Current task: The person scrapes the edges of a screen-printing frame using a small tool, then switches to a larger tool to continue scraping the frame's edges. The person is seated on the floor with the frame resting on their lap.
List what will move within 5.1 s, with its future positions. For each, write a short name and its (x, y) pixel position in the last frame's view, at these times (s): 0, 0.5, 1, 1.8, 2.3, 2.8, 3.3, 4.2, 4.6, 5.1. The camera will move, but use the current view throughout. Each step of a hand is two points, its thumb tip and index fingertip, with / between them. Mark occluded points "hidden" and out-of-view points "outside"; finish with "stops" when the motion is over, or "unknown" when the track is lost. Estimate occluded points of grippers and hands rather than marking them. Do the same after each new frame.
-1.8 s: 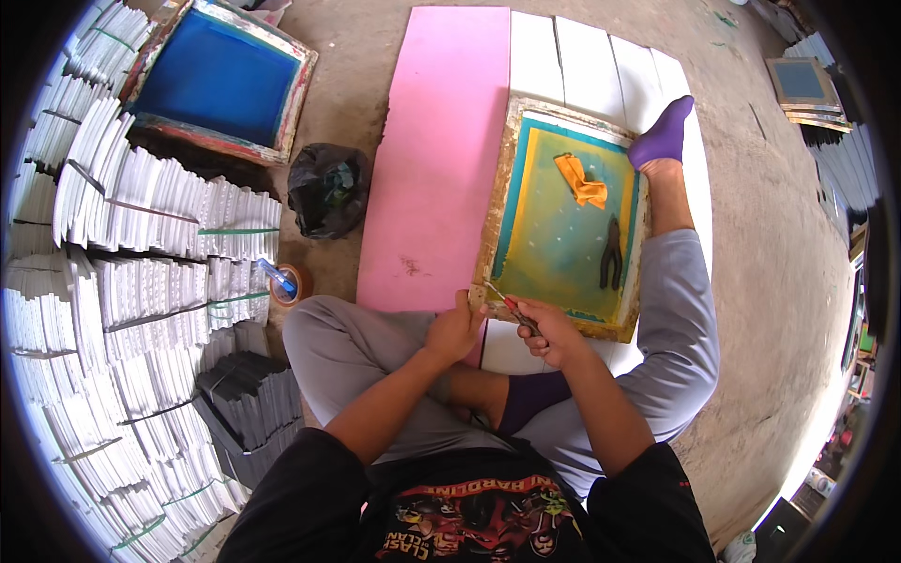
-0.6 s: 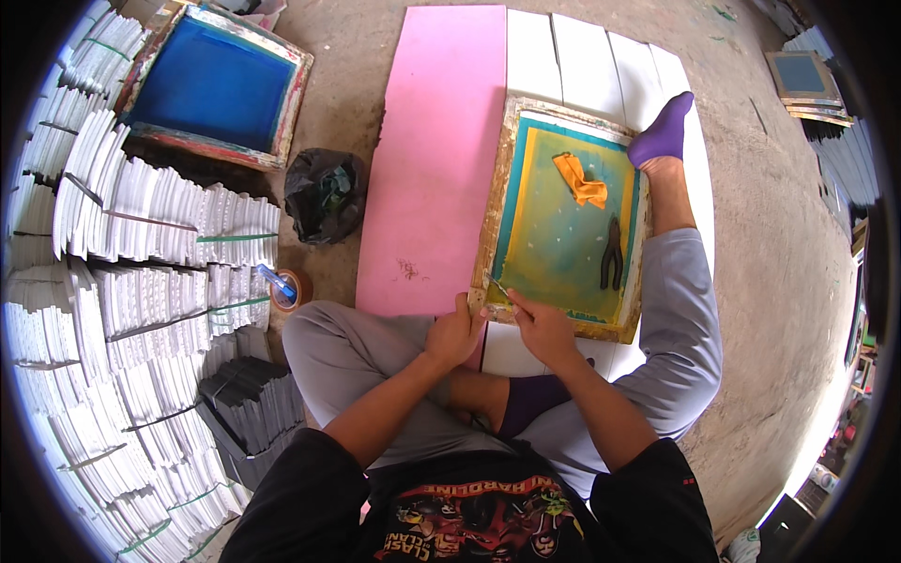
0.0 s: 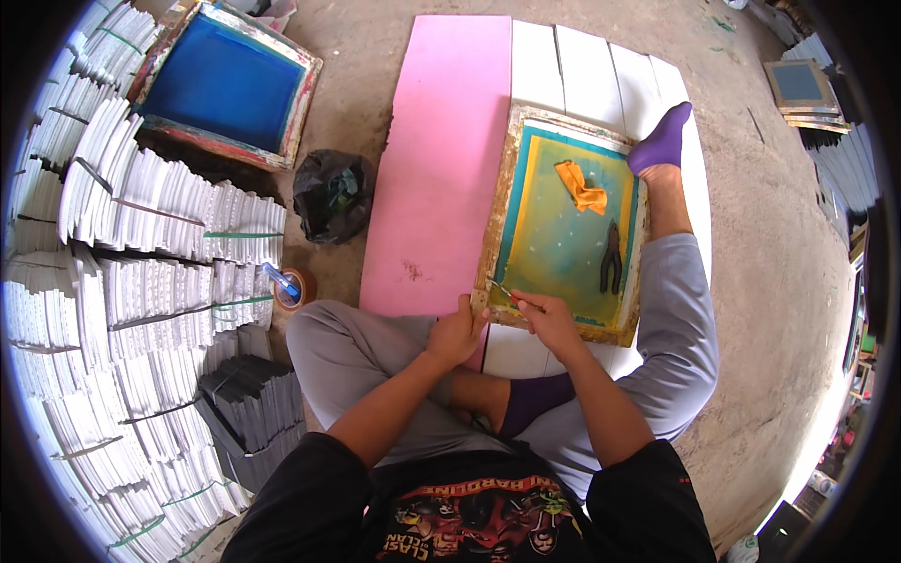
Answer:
small screwdriver with red and black handle: (515, 300) (526, 288) (519, 289) (527, 284) (525, 278) (521, 278) (522, 272) (513, 278) (524, 278) (524, 276)
right hand: (523, 302)/(518, 296) (531, 301)/(528, 283) (526, 303)/(520, 288) (532, 288)/(526, 274) (533, 283)/(526, 270) (529, 296)/(519, 274) (526, 288)/(521, 269) (516, 297)/(514, 277) (528, 291)/(522, 277) (528, 281)/(519, 267)

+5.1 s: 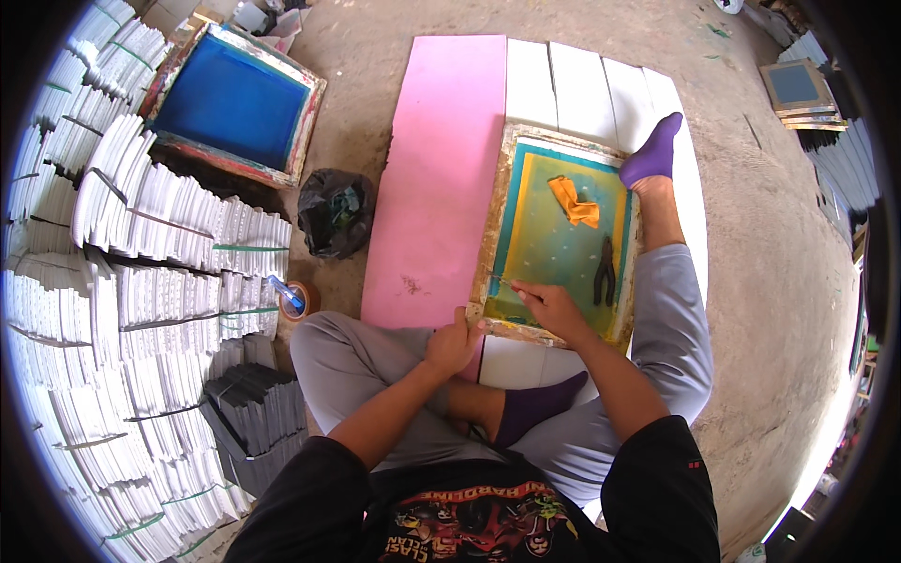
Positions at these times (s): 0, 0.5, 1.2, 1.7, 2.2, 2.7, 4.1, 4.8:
small screwdriver with red and black handle: (520, 290) (518, 285) (517, 283) (516, 289) (518, 280) (515, 281) (516, 278) (520, 272)

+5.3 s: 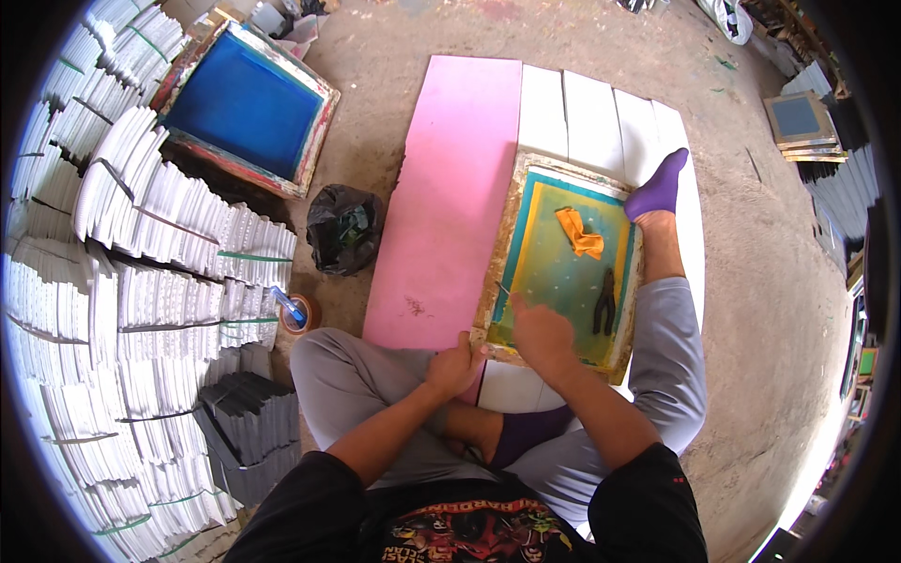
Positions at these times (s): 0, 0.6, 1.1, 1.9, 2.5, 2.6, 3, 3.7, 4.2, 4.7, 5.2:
small screwdriver with red and black handle: (517, 300) (518, 303) (514, 302) (519, 291) (518, 292) (521, 292) (520, 292) (524, 289) (526, 287) (523, 283) (527, 291)
right hand: (521, 313)/(517, 299) (522, 305)/(520, 290) (524, 297)/(514, 293) (522, 303)/(519, 292) (518, 300)/(516, 289) (525, 296)/(521, 286) (525, 297)/(522, 281) (531, 285)/(520, 281) (531, 295)/(527, 281) stops

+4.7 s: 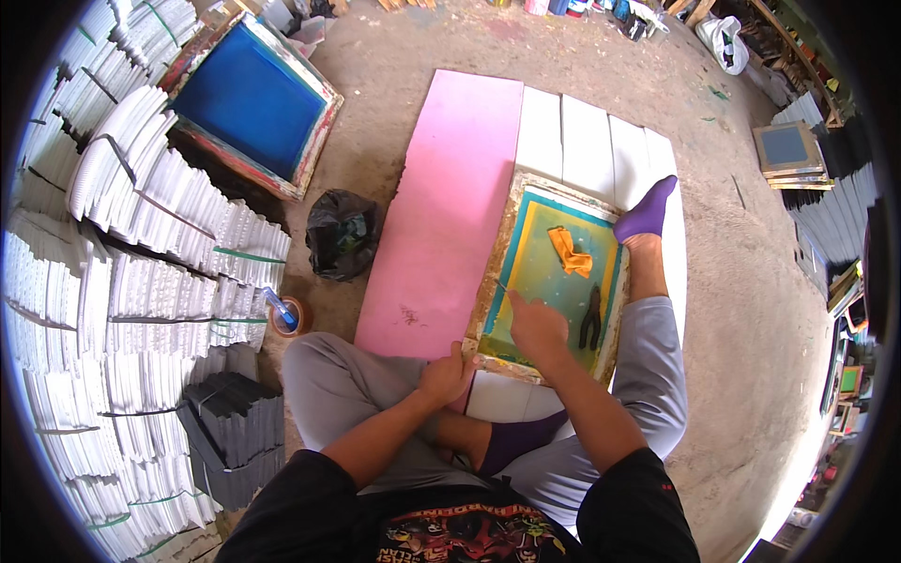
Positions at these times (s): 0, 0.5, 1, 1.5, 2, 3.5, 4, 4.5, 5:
right hand: (521, 313)/(514, 294) (519, 309)/(515, 296) (519, 302)/(515, 288) (515, 292)/(507, 288) (530, 298)/(525, 286) (520, 296)/(515, 283) (522, 286)/(511, 283) (532, 291)/(528, 281) (529, 289)/(524, 279)

